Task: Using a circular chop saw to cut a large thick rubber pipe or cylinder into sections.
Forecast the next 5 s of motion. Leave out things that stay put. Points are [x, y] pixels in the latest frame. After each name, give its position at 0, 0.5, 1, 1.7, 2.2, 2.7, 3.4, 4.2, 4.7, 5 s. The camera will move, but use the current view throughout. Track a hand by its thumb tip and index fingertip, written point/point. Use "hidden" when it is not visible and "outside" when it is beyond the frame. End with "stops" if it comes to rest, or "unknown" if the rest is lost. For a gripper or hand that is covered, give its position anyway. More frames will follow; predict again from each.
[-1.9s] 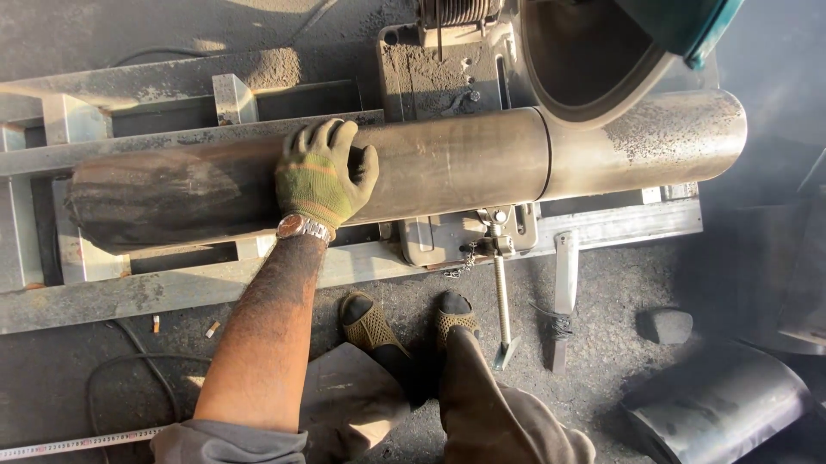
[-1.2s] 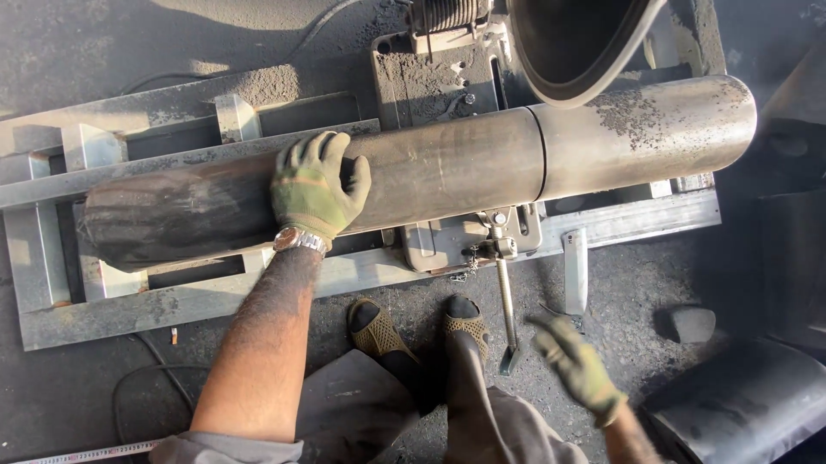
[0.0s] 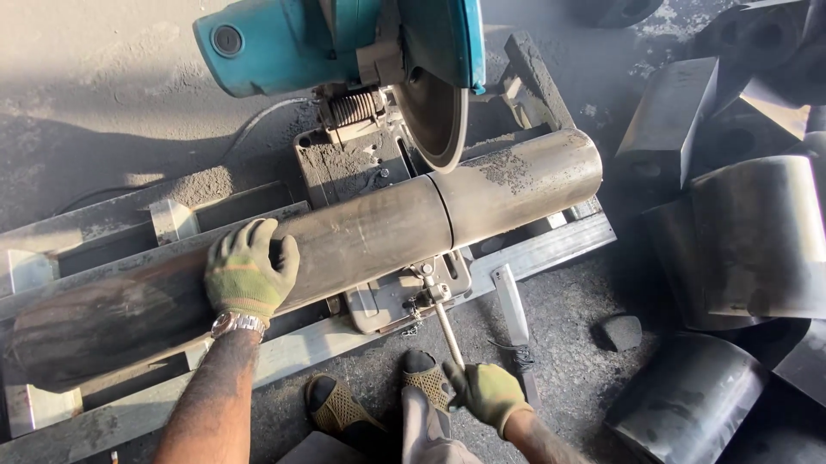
right hand: [446, 367]/[455, 400] [443, 395]/[446, 419] [460, 391]/[461, 403] [424, 399]/[458, 349] [451, 304]/[435, 317] [441, 326]/[442, 329] [436, 328]/[449, 331] [427, 331]/[438, 332] stops

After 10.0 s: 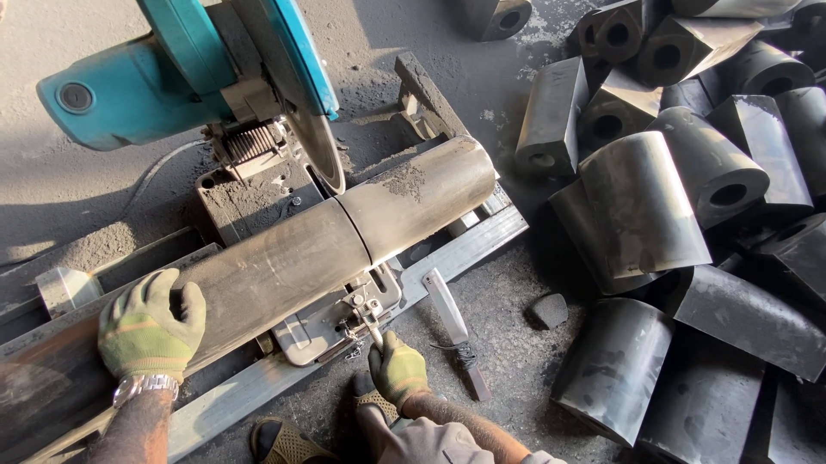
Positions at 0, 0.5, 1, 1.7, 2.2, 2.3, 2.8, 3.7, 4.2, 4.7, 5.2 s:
long thick black rubber cylinder: [248, 282] [253, 296] [267, 289] stops
metal vise screw with T-handle: [383, 352] [396, 357] stops
left hand: [190, 285]/[172, 276] [199, 294]/[179, 280] stops

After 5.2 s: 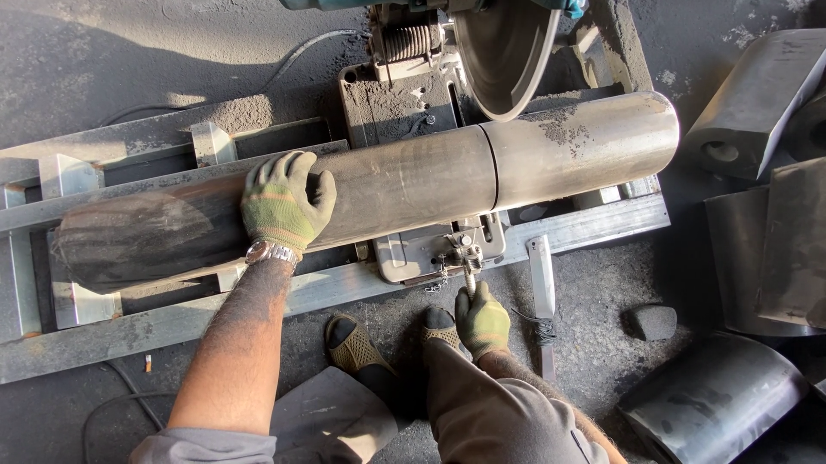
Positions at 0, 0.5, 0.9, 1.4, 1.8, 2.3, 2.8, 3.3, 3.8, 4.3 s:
long thick black rubber cylinder: [374, 192] [374, 192] [376, 191] [375, 192] [374, 192] [373, 192] [394, 192] stops
right hand: [461, 292]/[475, 295] [461, 293]/[474, 295] [461, 293]/[475, 294] [461, 293]/[475, 294] [461, 293]/[475, 295] [463, 294]/[477, 296] [561, 242]/[544, 241] [541, 183]/[521, 174] [546, 191]/[526, 183] [563, 198]/[540, 190]

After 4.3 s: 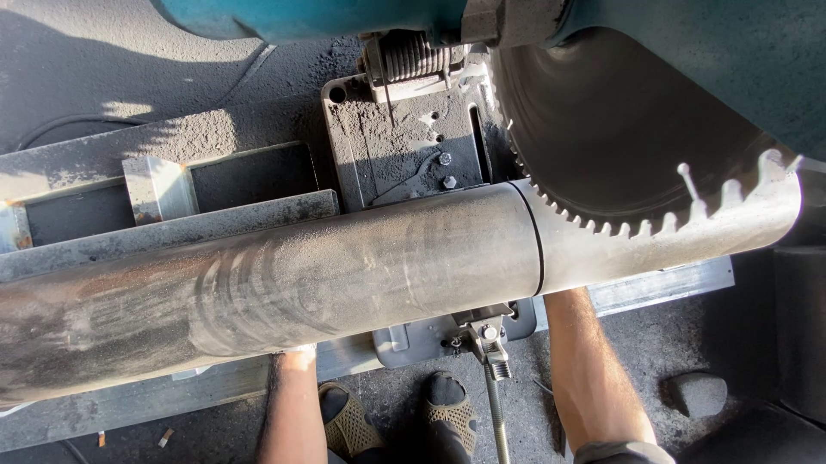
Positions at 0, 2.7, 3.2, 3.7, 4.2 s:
long thick black rubber cylinder: [398, 266] [396, 239] [399, 239] [395, 234] [416, 238]
right hand: [601, 236]/[572, 219] [772, 156]/[760, 162] [770, 164]/[756, 169] [761, 165]/[743, 165] [773, 162]/[751, 147]

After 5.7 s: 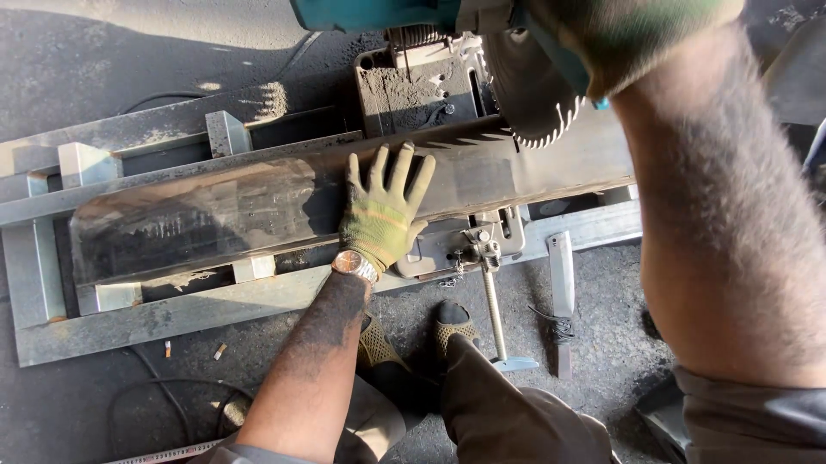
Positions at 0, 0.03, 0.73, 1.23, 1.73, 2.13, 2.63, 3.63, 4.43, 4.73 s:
long thick black rubber cylinder: [413, 184] [413, 183] [421, 175] [423, 175] [427, 172] [421, 175] stops
metal vise screw with T-handle: [496, 317] [496, 317] [496, 317] [491, 316] [482, 310] [479, 314] [480, 315] [485, 308] [486, 300] [491, 307]

